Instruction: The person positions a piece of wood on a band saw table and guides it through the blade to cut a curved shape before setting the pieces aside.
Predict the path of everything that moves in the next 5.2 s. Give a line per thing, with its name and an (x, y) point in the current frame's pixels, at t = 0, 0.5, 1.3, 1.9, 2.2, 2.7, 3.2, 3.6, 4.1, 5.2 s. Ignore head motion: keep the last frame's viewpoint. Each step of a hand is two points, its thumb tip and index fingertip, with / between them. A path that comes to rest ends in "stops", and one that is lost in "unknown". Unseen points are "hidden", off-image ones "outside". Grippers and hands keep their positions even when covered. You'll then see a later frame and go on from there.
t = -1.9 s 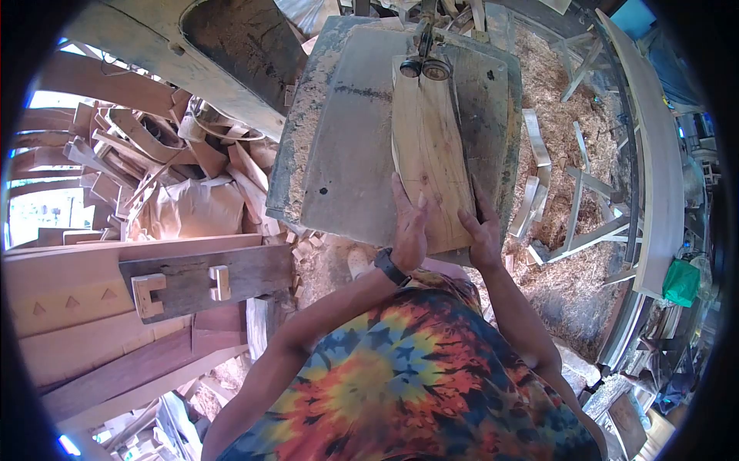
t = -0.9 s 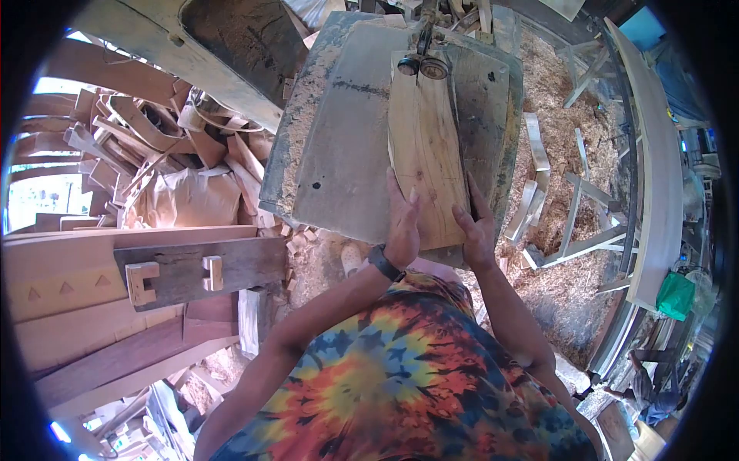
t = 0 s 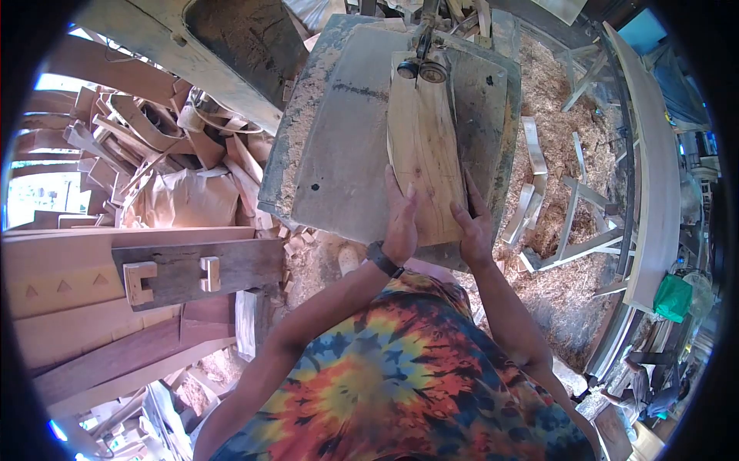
light wooden board: (425, 150) (425, 147) (426, 144) (426, 139) (426, 137) (425, 134) (424, 131) (425, 128) stops
left hand: (411, 185)/(394, 164) (412, 180)/(393, 159) (408, 174)/(392, 155) (409, 168)/(392, 151) (410, 166)/(390, 149) (410, 161)/(393, 144) (403, 156)/(393, 139) unknown
right hand: (453, 201)/(465, 170) (454, 195)/(464, 166) (455, 190)/(464, 161) (455, 186)/(464, 158) (454, 183)/(464, 155) (454, 180)/(464, 151) (453, 177)/(464, 148) (452, 173)/(464, 146) (452, 170)/(462, 142) (459, 161)/(458, 139)

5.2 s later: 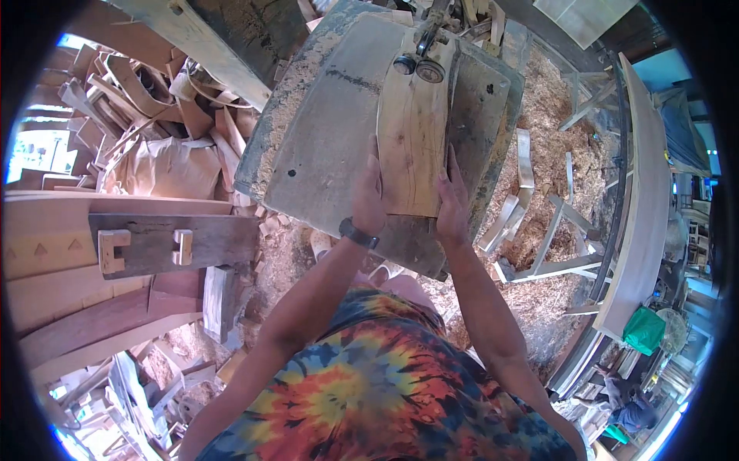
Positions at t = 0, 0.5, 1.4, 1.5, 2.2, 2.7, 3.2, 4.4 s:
light wooden board: (415, 122) (412, 120) (413, 114) (413, 113) (413, 111) (413, 107) (411, 107) (413, 100)

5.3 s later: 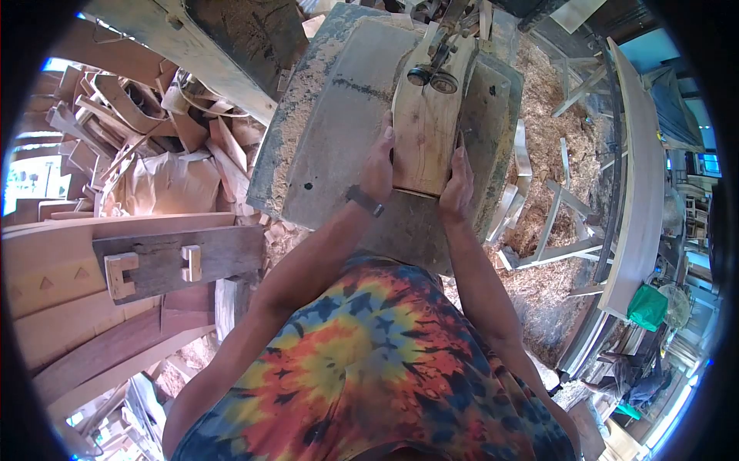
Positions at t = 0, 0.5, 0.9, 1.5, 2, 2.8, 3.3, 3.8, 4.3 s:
light wooden board: (428, 106) (428, 104) (429, 101) (431, 98) (431, 98) (432, 96) stops

